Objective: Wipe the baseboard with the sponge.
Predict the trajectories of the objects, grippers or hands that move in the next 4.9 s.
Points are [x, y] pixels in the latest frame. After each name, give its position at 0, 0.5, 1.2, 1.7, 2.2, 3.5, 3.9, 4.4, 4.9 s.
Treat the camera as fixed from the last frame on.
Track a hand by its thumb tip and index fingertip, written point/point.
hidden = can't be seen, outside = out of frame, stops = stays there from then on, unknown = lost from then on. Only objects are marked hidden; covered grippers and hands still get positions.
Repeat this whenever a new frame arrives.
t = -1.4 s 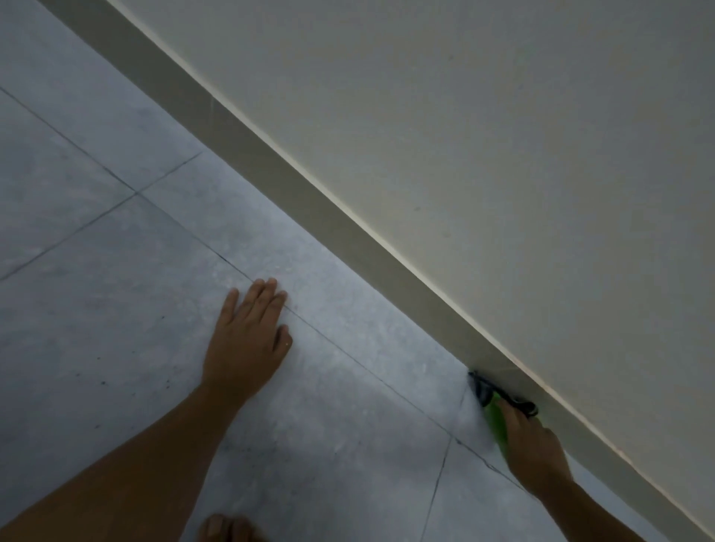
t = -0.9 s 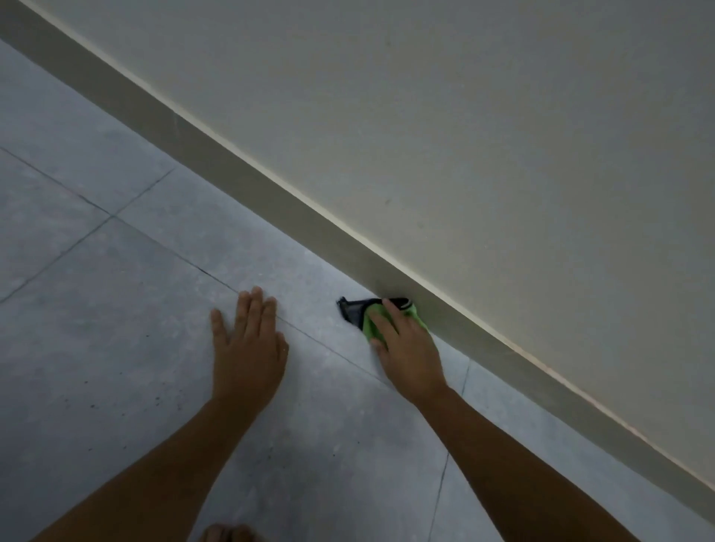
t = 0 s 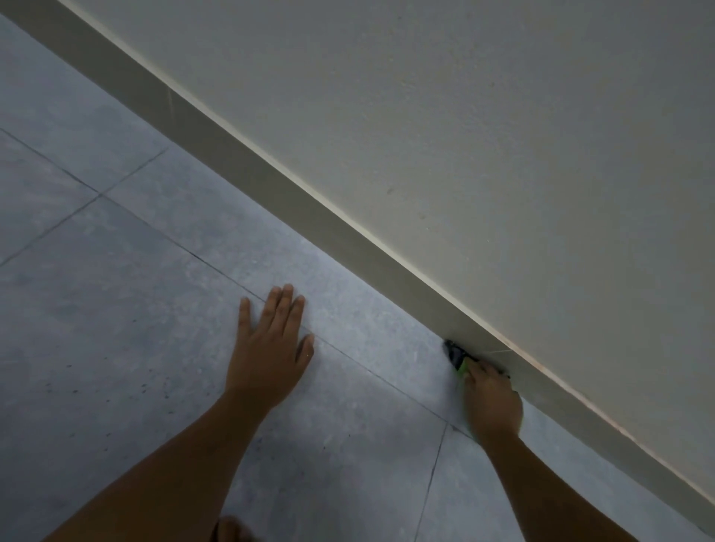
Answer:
green cleaning cloth with black trim: [471, 367] [447, 357] [501, 420] [297, 241] [440, 340] [205, 179] [108, 130] [112, 124] [205, 176]
left hand: [309, 336]/[294, 300] [279, 339]/[273, 302] [270, 334]/[263, 300] [215, 328]/[210, 296] [109, 273]/[89, 239] outside outside outside [4, 176]/outside
right hand: [471, 380]/[468, 371] [428, 357]/[429, 349] [463, 383]/[479, 377] [304, 270]/[298, 244] [466, 349]/[449, 339] [240, 198]/[218, 166] [145, 172]/[106, 130] [111, 154]/[109, 120] [212, 210]/[217, 187]

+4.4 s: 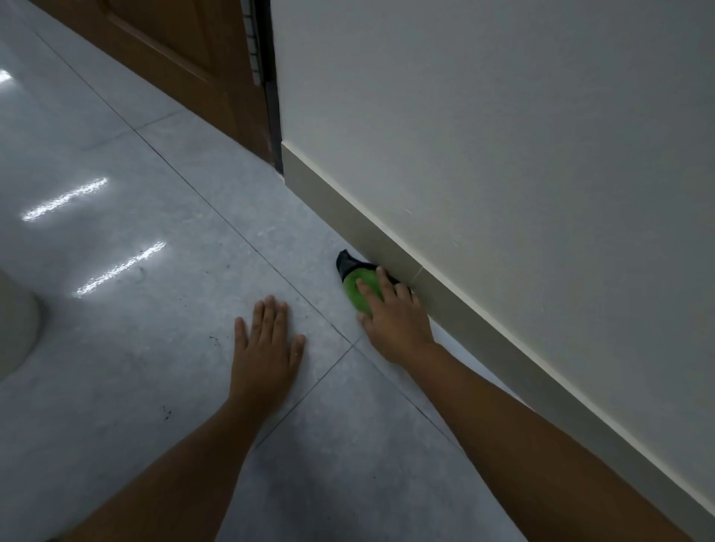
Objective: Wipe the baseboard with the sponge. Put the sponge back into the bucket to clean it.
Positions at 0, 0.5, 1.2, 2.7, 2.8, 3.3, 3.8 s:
green cleaning cloth with black trim: [365, 285] [427, 327] [304, 229] outside outside outside outside
left hand: [300, 335]/[279, 301] [301, 336]/[279, 304] [168, 230]/[139, 181] outside outside outside outside
right hand: [363, 311]/[362, 280] [434, 363]/[435, 336] [335, 251]/[315, 220] outside outside outside outside

